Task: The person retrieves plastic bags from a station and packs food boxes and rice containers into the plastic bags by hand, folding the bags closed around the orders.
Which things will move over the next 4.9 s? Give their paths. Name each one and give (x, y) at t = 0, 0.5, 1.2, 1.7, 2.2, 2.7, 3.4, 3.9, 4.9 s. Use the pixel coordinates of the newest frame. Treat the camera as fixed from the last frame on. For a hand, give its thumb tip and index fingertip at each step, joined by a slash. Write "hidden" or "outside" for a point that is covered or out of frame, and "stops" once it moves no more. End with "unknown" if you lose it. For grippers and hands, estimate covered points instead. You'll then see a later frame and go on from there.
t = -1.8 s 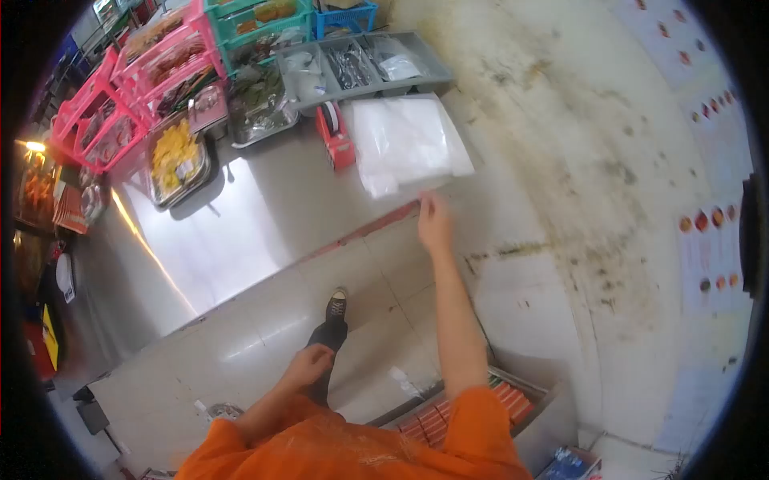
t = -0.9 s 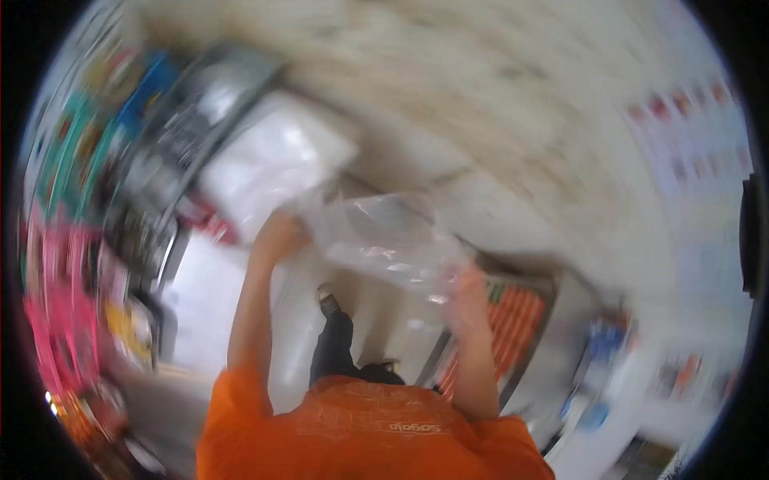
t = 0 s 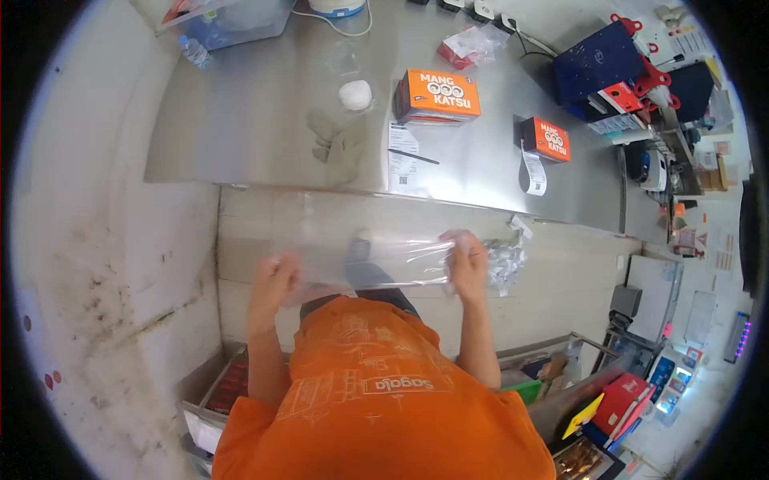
clear plastic bag: (370, 254) (417, 219) (460, 135) (515, 142) (530, 184) (501, 253) (516, 283) (535, 299) (538, 170)
left hand: (299, 262)/(305, 266) (439, 221)/(424, 235) (478, 146)/(461, 153) (437, 166)/(422, 171) (507, 211)/(498, 203) (451, 236)/(445, 234) (488, 288)/(492, 274) (471, 302)/(460, 287) (520, 182)/(509, 162)
right hand: (453, 239)/(445, 242) (440, 235)/(440, 239) (476, 148)/(474, 149) (575, 186)/(573, 182) (542, 199)/(537, 202) (537, 265)/(546, 268) (530, 262)/(534, 247) (591, 286)/(593, 280) (541, 189)/(537, 191)

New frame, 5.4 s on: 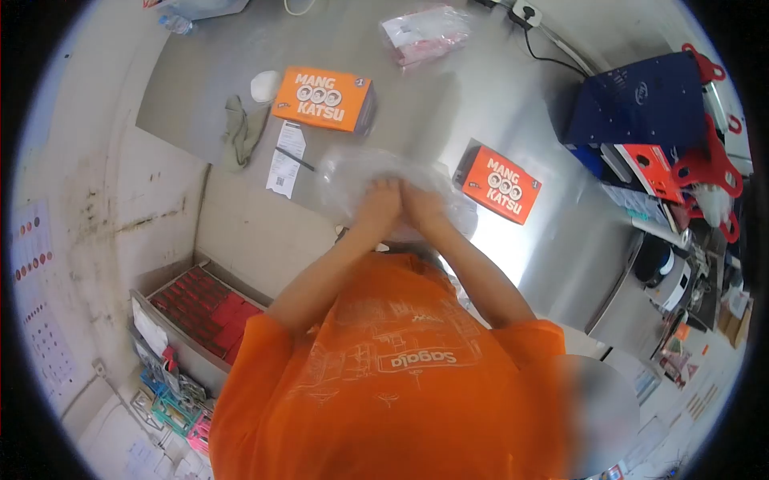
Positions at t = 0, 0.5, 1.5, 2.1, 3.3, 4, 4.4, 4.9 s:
clear plastic bag: (390, 190) (418, 144) hidden hidden hidden hidden hidden (392, 204)
small clear packet with white contents: hidden hidden hidden hidden (167, 388) (158, 383) (152, 389) (225, 405)
left hand: (390, 208)/(391, 197) (432, 214)/(429, 201) (185, 392)/(183, 385) (169, 390)/(169, 387) (169, 394)/(173, 394) (166, 389)/(166, 389) (154, 394)/(157, 391) (222, 397)/(227, 408)
right hand: (405, 209)/(406, 191) (428, 217)/(415, 182) (166, 351)/(167, 345) (163, 388)/(163, 386) (164, 389)/(166, 385) (151, 377)/(154, 376) (151, 392)/(152, 392) (224, 409)/(235, 410)

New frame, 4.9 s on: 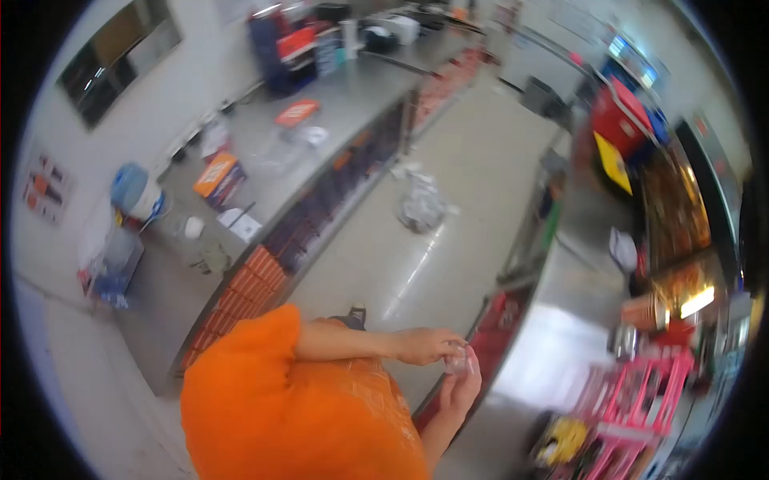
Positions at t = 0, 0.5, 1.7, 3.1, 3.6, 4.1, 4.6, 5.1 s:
clear plastic bag: (276, 154) (276, 154) (279, 144) (270, 123) (272, 130) (268, 120) (274, 110) (273, 112)
small red-orange Mang Katsu box: (298, 114) (298, 114) (262, 143) (265, 114) (264, 122) (260, 119) (260, 119) (267, 113)
white paper receipt: (315, 136) (315, 136) (315, 136) (310, 128) (288, 123) (259, 119) (259, 119) (263, 112)
small clear packet with white contents: (459, 361) (294, 115) hidden hidden hidden hidden hidden hidden
left hand: (441, 362)/(462, 357) (276, 165)/(275, 158) (263, 166)/(257, 171) (251, 128)/(253, 130) (248, 118)/(250, 119) (274, 107)/(271, 104) (279, 104)/(279, 108) (272, 98)/(259, 103)
right hand: (463, 361)/(471, 348) (299, 124)/(298, 117) (276, 141)/(255, 132) (304, 126)/(312, 121) (268, 145)/(263, 149) (289, 121)/(288, 117) (270, 82)/(264, 84) (279, 104)/(274, 100)

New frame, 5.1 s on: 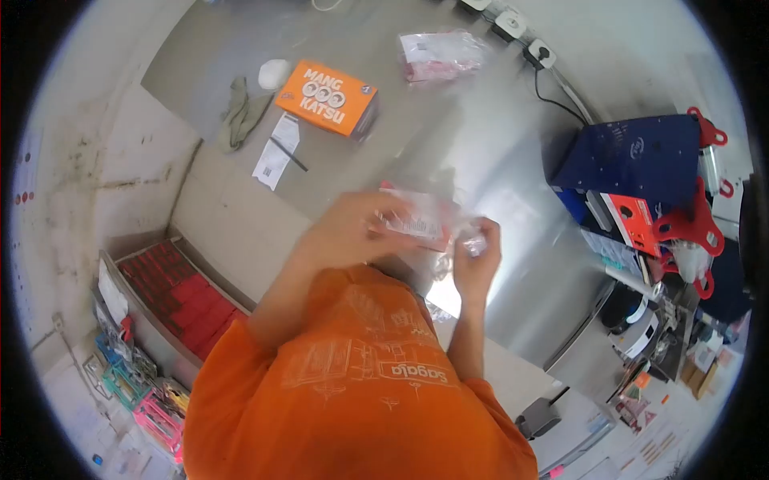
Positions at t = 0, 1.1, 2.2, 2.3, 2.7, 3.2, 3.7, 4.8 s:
clear plastic bag: (427, 226) (426, 228) (170, 390) (166, 393) (159, 388) (153, 385) (168, 374) (309, 402)
small red-orange Mang Katsu box: (415, 218) (406, 224) (165, 376) (160, 381) (151, 375) (144, 369) (158, 357) (304, 394)
white paper receipt: (411, 214) (387, 235) (170, 384) (163, 389) (152, 383) (146, 369) (177, 358) (321, 379)
left hand: (420, 259)/(429, 209) (442, 283)/(453, 242) (167, 390)/(169, 384) (165, 396)/(166, 390) (160, 392)/(160, 385) (149, 388)/(148, 378) (163, 378)/(166, 373) (299, 414)/(317, 415)
right hand: (448, 236)/(470, 218) (410, 235)/(424, 212) (130, 361)/(133, 359) (120, 359)/(121, 357) (133, 343)/(132, 339) (126, 367)/(124, 364) (153, 394)/(155, 391) (312, 437)/(312, 433)

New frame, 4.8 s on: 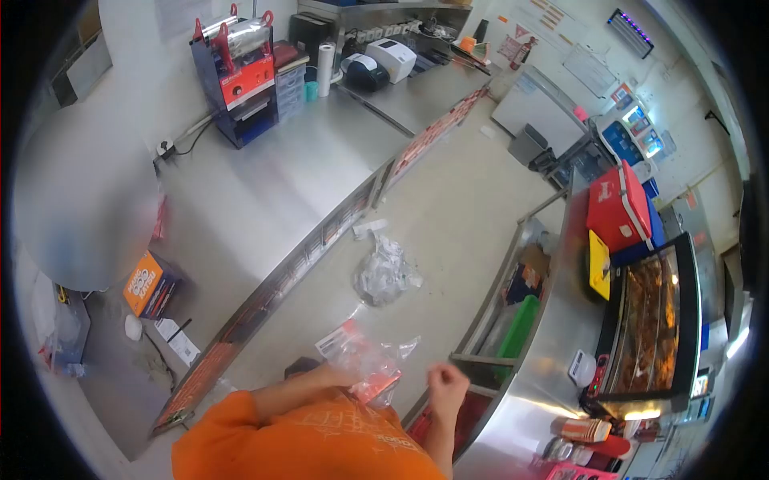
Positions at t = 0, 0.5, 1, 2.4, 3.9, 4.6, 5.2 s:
clear plastic bag: (367, 362) (379, 253) (383, 137) (533, 173) (464, 70) (453, 68) (451, 68)
small red-orange Mang Katsu box: (367, 370) (394, 268) (398, 136) (537, 175) (466, 69) (449, 66) (441, 72)
left hand: (386, 378)/(390, 358) (377, 254)/(372, 237) (385, 136)/(388, 144) (538, 178)/(542, 175) (468, 69)/(466, 72) (460, 67)/(458, 71) (458, 74)/(455, 81)
right hand: (431, 369)/(428, 370) (387, 250)/(380, 245) (390, 147)/(390, 137) (541, 176)/(540, 173) (434, 57)/(432, 52) (410, 54)/(404, 48) (468, 62)/(463, 60)

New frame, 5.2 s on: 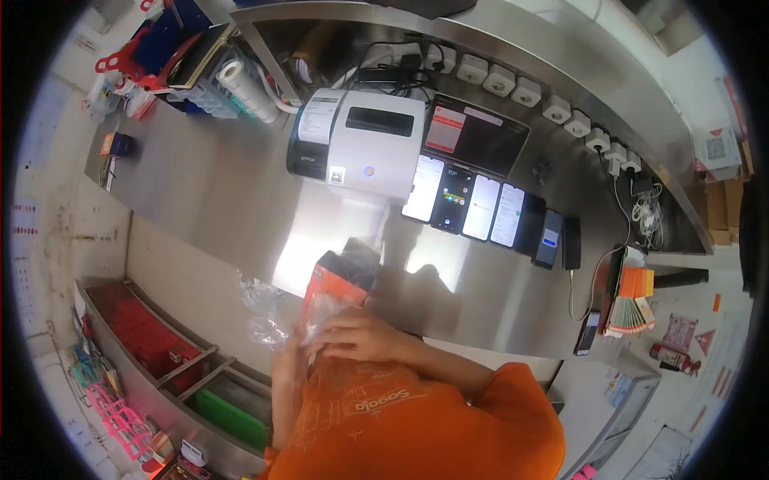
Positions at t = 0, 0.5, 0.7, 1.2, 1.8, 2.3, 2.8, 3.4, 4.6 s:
clear plastic bag: (306, 306) (222, 340) (184, 368) (156, 389) (132, 369) (103, 341) (84, 325) (68, 272) (73, 170)
small red-orange Mang Katsu box: (340, 282) (240, 323) (184, 352) (150, 376) (129, 355) (99, 330) (81, 316) (68, 262) (74, 172)
white paper receipt: hidden (243, 373) (198, 380) (162, 395) (138, 374) (104, 345) (85, 325) (69, 275) (74, 174)
left hand: (300, 327)/(303, 321) (232, 357)/(232, 349) (192, 373)/(194, 366) (161, 392)/(159, 385) (135, 369)/(137, 366) (105, 344)/(106, 342) (83, 323)/(85, 322) (68, 271)/(70, 270) (71, 165)/(74, 166)
right hand: (332, 354)/(321, 340) (229, 362)/(233, 365) (194, 375)/(199, 379) (156, 388)/(159, 391) (132, 368)/(134, 371) (103, 340)/(104, 341) (83, 319)/(83, 320) (68, 269)/(69, 271) (94, 148)/(96, 145)

